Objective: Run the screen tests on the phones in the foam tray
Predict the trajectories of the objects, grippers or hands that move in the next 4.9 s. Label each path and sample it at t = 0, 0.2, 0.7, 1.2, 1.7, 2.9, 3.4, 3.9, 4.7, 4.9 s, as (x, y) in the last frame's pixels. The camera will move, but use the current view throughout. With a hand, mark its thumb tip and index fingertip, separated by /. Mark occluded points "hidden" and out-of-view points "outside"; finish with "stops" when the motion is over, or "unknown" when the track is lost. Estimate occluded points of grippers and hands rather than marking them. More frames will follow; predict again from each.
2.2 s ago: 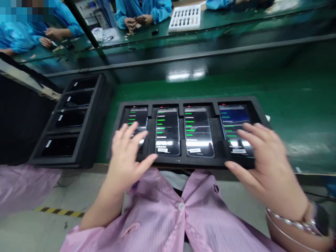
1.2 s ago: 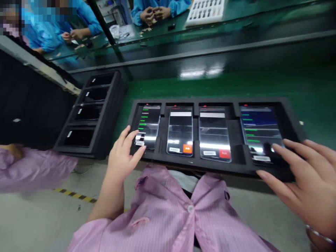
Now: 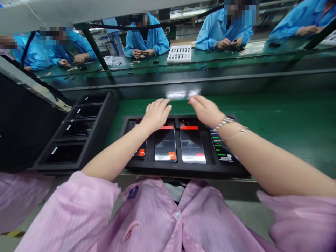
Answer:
black foam tray with four phones: (178, 142) (178, 142) (178, 142) (178, 142) (178, 142) (178, 142) (181, 133) (180, 141) stops
left hand: (168, 108)/(169, 101) (150, 138)/(153, 127) (162, 154)/(158, 141) (164, 146)/(157, 131) (164, 148)/(158, 133) (123, 151)/(110, 136) (107, 149)/(93, 132) (121, 156)/(108, 141) (129, 154)/(117, 139) (129, 155)/(117, 139)
right hand: (192, 100)/(187, 103) (220, 143)/(214, 130) (197, 158)/(201, 145) (193, 151)/(196, 135) (229, 152)/(233, 136) (245, 159)/(250, 143) unknown

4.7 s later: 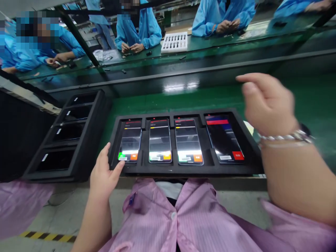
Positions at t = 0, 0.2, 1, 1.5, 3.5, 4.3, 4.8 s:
left hand: (122, 157)/(108, 142) (122, 158)/(109, 142) (122, 158)/(109, 142) (126, 166)/(123, 157) (111, 164)/(98, 149) (153, 153)/(148, 140) unknown
right hand: (242, 88)/(236, 83) (263, 154)/(254, 134) (234, 153)/(235, 139) (183, 175)/(183, 154) (255, 164)/(268, 144) (186, 162)/(187, 137) (182, 161)/(188, 137)

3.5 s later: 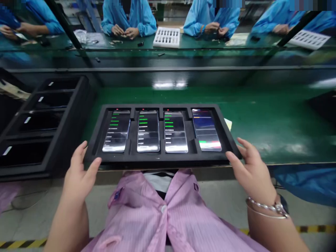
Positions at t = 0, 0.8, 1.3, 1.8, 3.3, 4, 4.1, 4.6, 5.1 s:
left hand: (96, 157)/(81, 141) (143, 145)/(139, 132) unknown
right hand: (231, 153)/(241, 137) (175, 152)/(176, 129) (170, 152)/(177, 130) (174, 149)/(179, 132) (172, 149)/(175, 132) (188, 144)/(194, 126) (205, 141)/(210, 126) (207, 142)/(206, 139) (171, 149)/(173, 128)

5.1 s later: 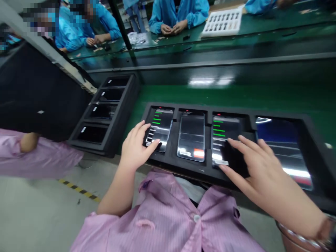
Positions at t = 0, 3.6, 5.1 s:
left hand: (156, 139)/(149, 125) (137, 142)/(135, 135) (167, 161)/(165, 140)
right hand: (222, 166)/(226, 140) outside (262, 184)/(266, 158)

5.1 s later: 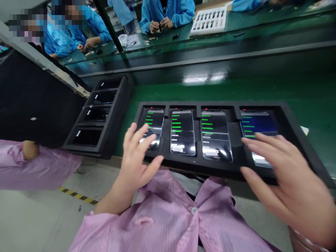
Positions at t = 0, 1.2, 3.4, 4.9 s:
left hand: (159, 155)/(155, 134) (178, 134)/(169, 106) (166, 143)/(155, 121) (190, 155)/(187, 140)
right hand: (246, 168)/(247, 144) (231, 140)/(234, 119) (244, 157)/(252, 130) (233, 165)/(237, 141)

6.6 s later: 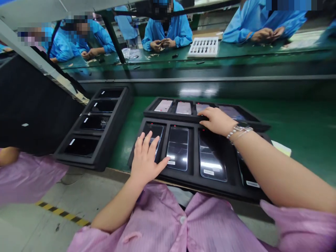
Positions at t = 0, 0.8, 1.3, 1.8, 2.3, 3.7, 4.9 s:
left hand: (166, 155)/(159, 138) (158, 138)/(158, 127) (187, 145)/(192, 128) (187, 143)/(188, 126) (172, 165)/(169, 151) (171, 136)/(165, 122) (174, 136)/(169, 121)
right hand: (202, 120)/(197, 115) (246, 168)/(254, 156) (229, 166)/(239, 147) (209, 165)/(212, 152) (228, 188)/(225, 172) (224, 153)/(220, 145) (222, 152)/(221, 148)

